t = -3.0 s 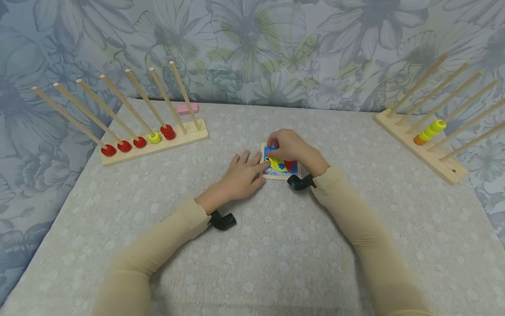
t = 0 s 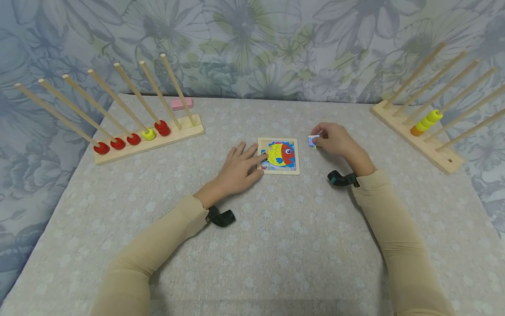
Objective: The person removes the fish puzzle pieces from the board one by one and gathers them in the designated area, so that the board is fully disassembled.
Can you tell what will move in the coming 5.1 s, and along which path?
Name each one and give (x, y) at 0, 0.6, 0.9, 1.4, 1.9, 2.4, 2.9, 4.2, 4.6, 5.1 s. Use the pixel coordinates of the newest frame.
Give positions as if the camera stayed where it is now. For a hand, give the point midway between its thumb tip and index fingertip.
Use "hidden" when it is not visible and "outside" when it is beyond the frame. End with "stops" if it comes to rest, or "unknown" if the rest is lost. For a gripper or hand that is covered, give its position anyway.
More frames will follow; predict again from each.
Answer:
right hand: (307, 138) (308, 141) (308, 137) (307, 132) (271, 135) (269, 137) (267, 144) (268, 146) (271, 143) (271, 140)

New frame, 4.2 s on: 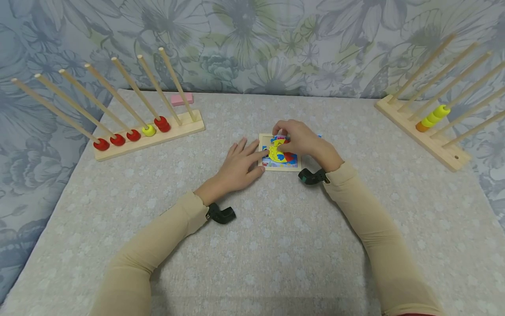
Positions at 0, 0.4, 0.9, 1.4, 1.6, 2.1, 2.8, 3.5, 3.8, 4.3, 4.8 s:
yellow, red and blue fish-back puzzle piece: (279, 141) (279, 141) (279, 140) (280, 139) (280, 138) (308, 131) (331, 137) (327, 139) stops
right hand: (269, 143) (273, 139) (273, 137) (273, 134) (274, 134) (304, 126) (326, 133) (323, 137) (323, 137) (323, 137) (312, 133)

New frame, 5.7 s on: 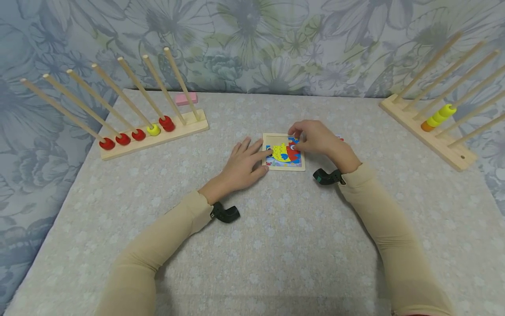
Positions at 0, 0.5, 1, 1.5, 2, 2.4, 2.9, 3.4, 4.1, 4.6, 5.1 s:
fish-eye corner puzzle piece: (293, 142) (293, 143) (293, 142) (292, 141) (292, 141) (305, 134) (345, 135) (348, 139) stops
right hand: (286, 142) (284, 141) (285, 142) (284, 140) (284, 140) (299, 131) (339, 131) (342, 135) stops

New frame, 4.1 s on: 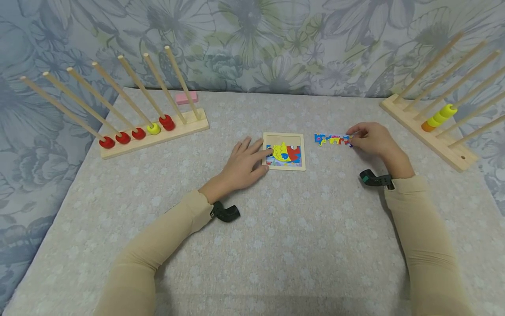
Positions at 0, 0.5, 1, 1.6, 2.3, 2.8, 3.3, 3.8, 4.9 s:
blue and yellow fish-tail puzzle piece: (271, 150) (271, 150) (271, 150) (271, 150) (271, 150) (271, 151) (272, 150) (271, 150) (308, 144)
right hand: (342, 137) (344, 137) (344, 135) (338, 126) (266, 138) (264, 150) (264, 149) (266, 144) (302, 141)

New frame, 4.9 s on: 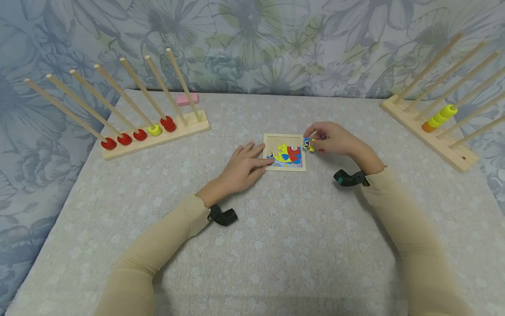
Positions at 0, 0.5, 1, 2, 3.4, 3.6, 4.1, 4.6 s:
blue and yellow fish-tail puzzle piece: (309, 145) (320, 151) (320, 150) (320, 150) hidden hidden hidden hidden
right hand: (302, 142) (313, 149) (315, 149) (316, 154) (272, 146) (272, 148) (273, 150) (275, 152)

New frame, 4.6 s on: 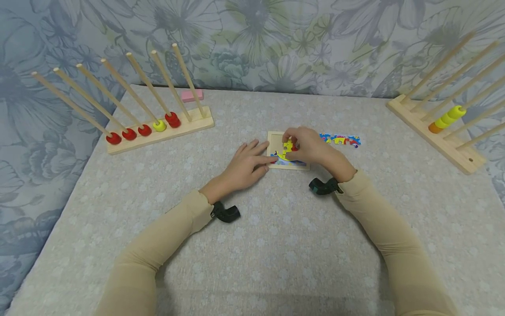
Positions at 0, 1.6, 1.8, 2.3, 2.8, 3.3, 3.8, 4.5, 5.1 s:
yellow fish-body puzzle piece: (288, 147) (339, 151) (339, 150) (337, 150) (337, 150) hidden hidden hidden hidden
right hand: (279, 150) (334, 146) (335, 145) (333, 154) (334, 155) (318, 145) (291, 148) stops

